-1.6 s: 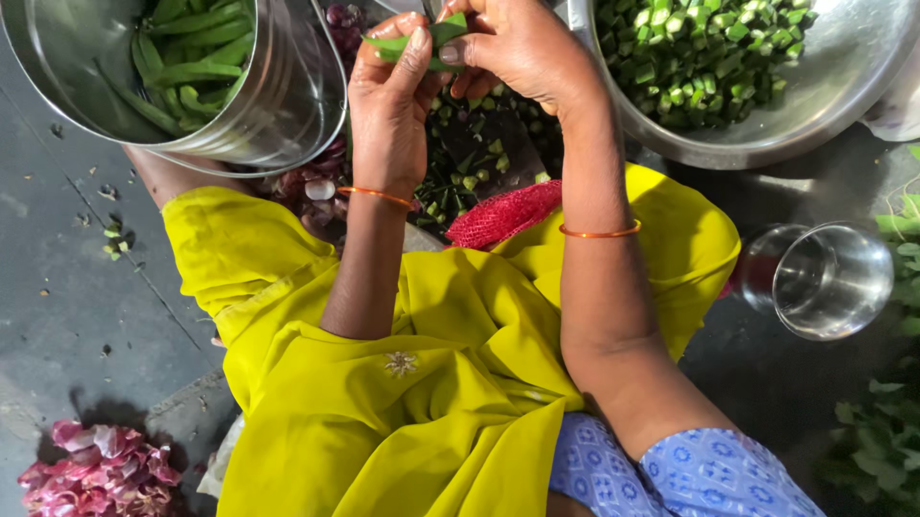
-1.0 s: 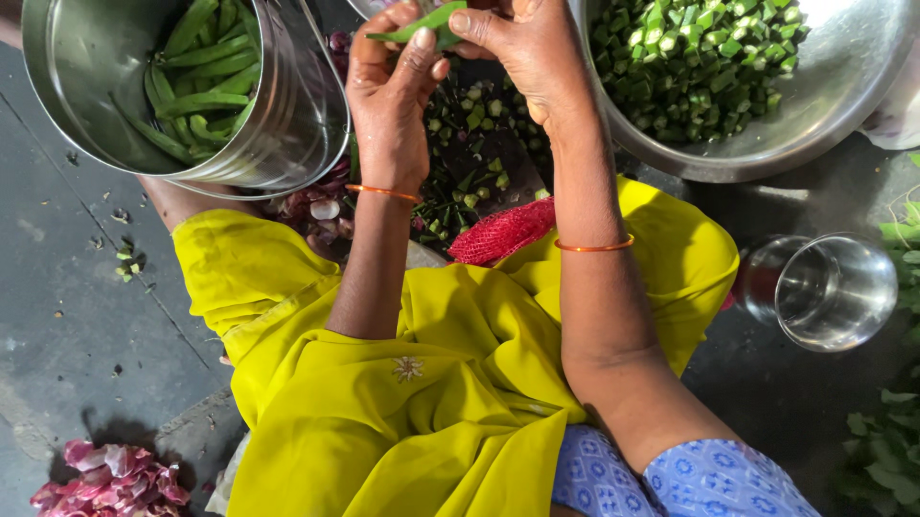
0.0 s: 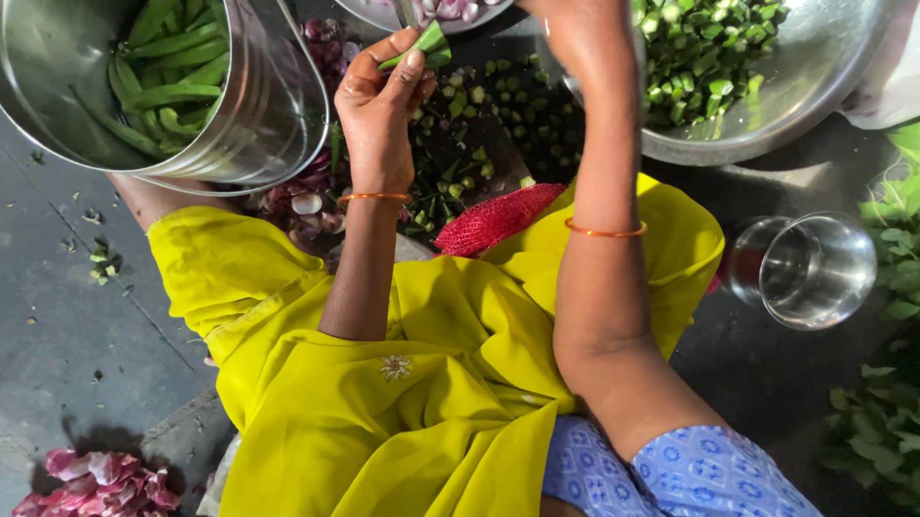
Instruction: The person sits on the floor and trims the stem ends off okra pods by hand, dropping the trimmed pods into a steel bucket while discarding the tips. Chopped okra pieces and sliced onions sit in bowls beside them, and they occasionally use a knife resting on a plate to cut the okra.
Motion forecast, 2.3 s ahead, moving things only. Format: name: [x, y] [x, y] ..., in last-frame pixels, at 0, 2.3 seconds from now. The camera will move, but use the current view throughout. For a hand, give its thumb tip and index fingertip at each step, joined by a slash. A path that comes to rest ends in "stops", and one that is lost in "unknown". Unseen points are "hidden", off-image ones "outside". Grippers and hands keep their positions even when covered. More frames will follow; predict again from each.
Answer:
left hand: [413, 57]/[409, 39] [178, 42]/[172, 34]

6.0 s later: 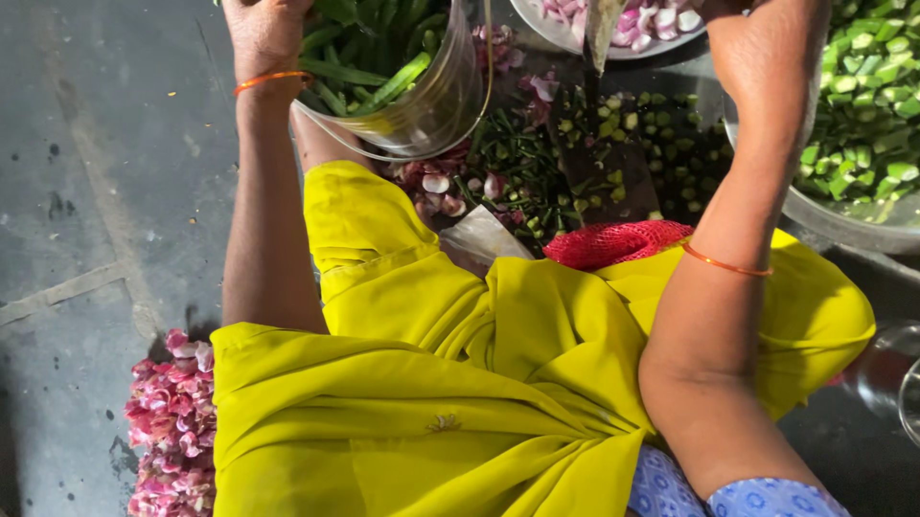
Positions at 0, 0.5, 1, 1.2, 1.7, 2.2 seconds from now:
bunch of whole okra pods: hidden hidden [294, 5] [321, 30] [356, 32] [372, 25]
right hand: [722, 4]/outside outside unknown

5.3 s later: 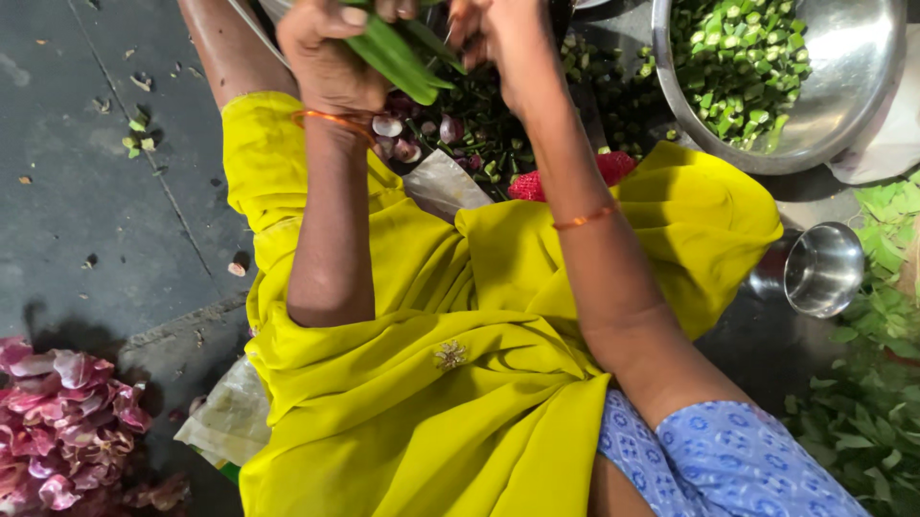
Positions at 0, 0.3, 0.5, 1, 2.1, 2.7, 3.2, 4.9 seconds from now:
bunch of whole okra pods: [395, 50] [412, 41] [421, 36] [460, 16] [435, 80] [420, 54] [426, 56] [452, 127]
long curved okra pod: hidden hidden hidden hidden hidden [461, 81] [645, 75] hidden
right hand: outside/[466, 14] [462, 42]/[449, 20] [447, 60]/[441, 43] [492, 51]/[488, 53] [512, 55]/[512, 57] [496, 111]/[507, 80] [651, 41]/[679, 9] unknown

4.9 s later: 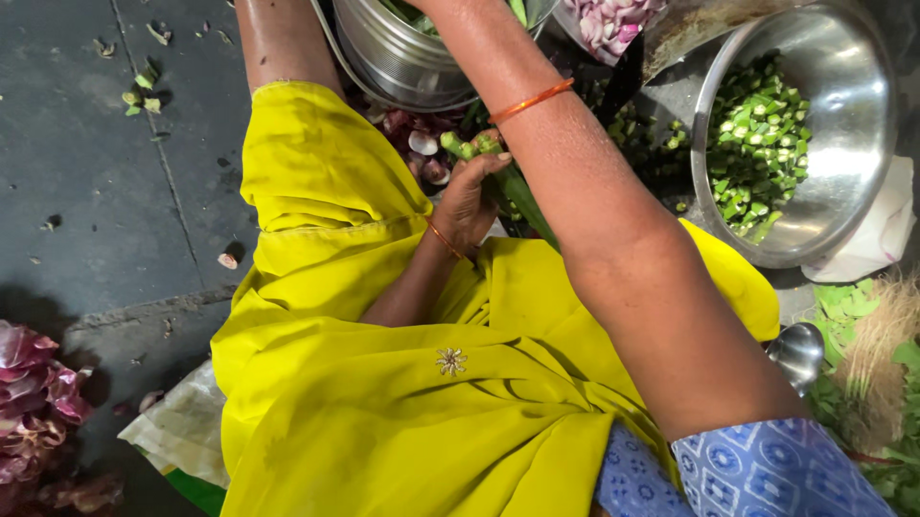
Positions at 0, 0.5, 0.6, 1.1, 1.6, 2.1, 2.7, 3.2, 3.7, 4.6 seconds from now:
bunch of whole okra pods: [492, 162] [458, 146] [429, 135] [527, 47] [487, 64] [513, 122] [556, 121] [572, 99] [561, 86] [643, 147]
slender okra pod: hidden hidden hidden [587, 37] [550, 68] [547, 109] hidden hidden hidden hidden
left hand: [505, 158]/[503, 137] [517, 144]/[483, 126] [495, 121]/[459, 104] [592, 60]/[556, 29] [530, 68]/[491, 29] [525, 88]/[499, 60] [601, 137]/[588, 99] [622, 112]/[598, 84] [637, 100]/[603, 72] [667, 170]/[651, 113]

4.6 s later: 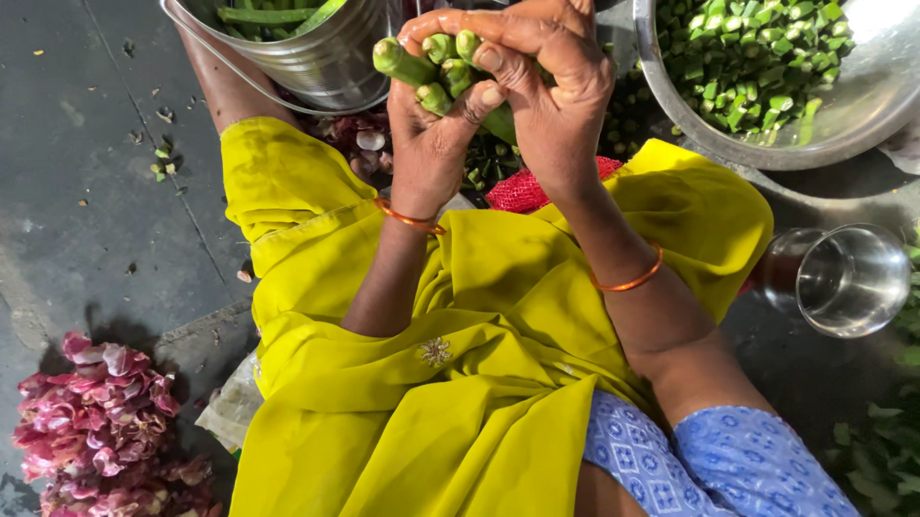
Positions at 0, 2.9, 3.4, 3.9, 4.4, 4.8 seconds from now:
bunch of whole okra pods: [446, 72] [480, 88] [508, 112] [507, 92] [537, 16] outside
left hand: [498, 87]/[464, 38] [529, 77]/[491, 46] [527, 120]/[515, 90] [521, 109]/[509, 67] [526, 27]/outside [548, 32]/outside

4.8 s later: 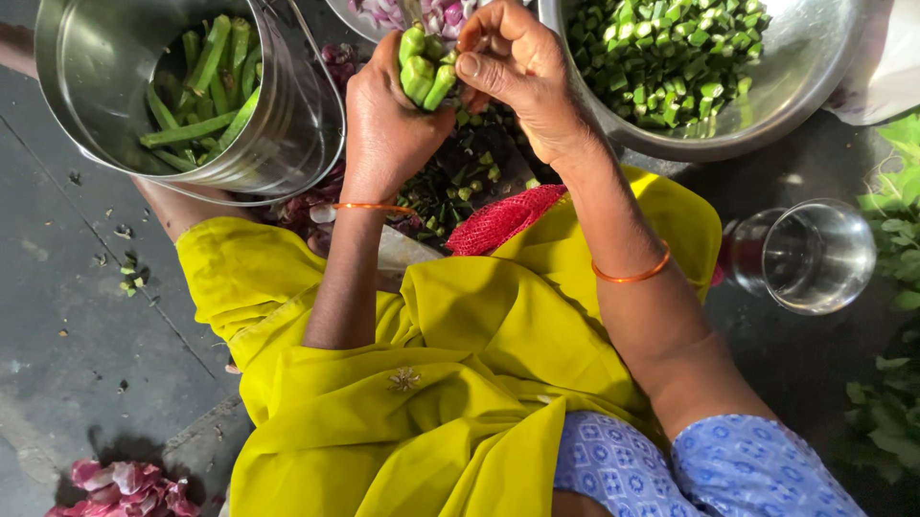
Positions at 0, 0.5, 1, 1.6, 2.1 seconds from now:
bunch of whole okra pods: [427, 69] [430, 85] [434, 101] [436, 111] [454, 93]
left hand: [456, 95]/[423, 56] [476, 113]/[432, 58] [480, 128]/[453, 73] [488, 131]/[441, 89] [475, 109]/[420, 51]
right hand: [466, 58]/[470, 45] [453, 96]/[461, 57] [474, 69]/[443, 50] [471, 101]/[433, 87] [439, 122]/[445, 56]

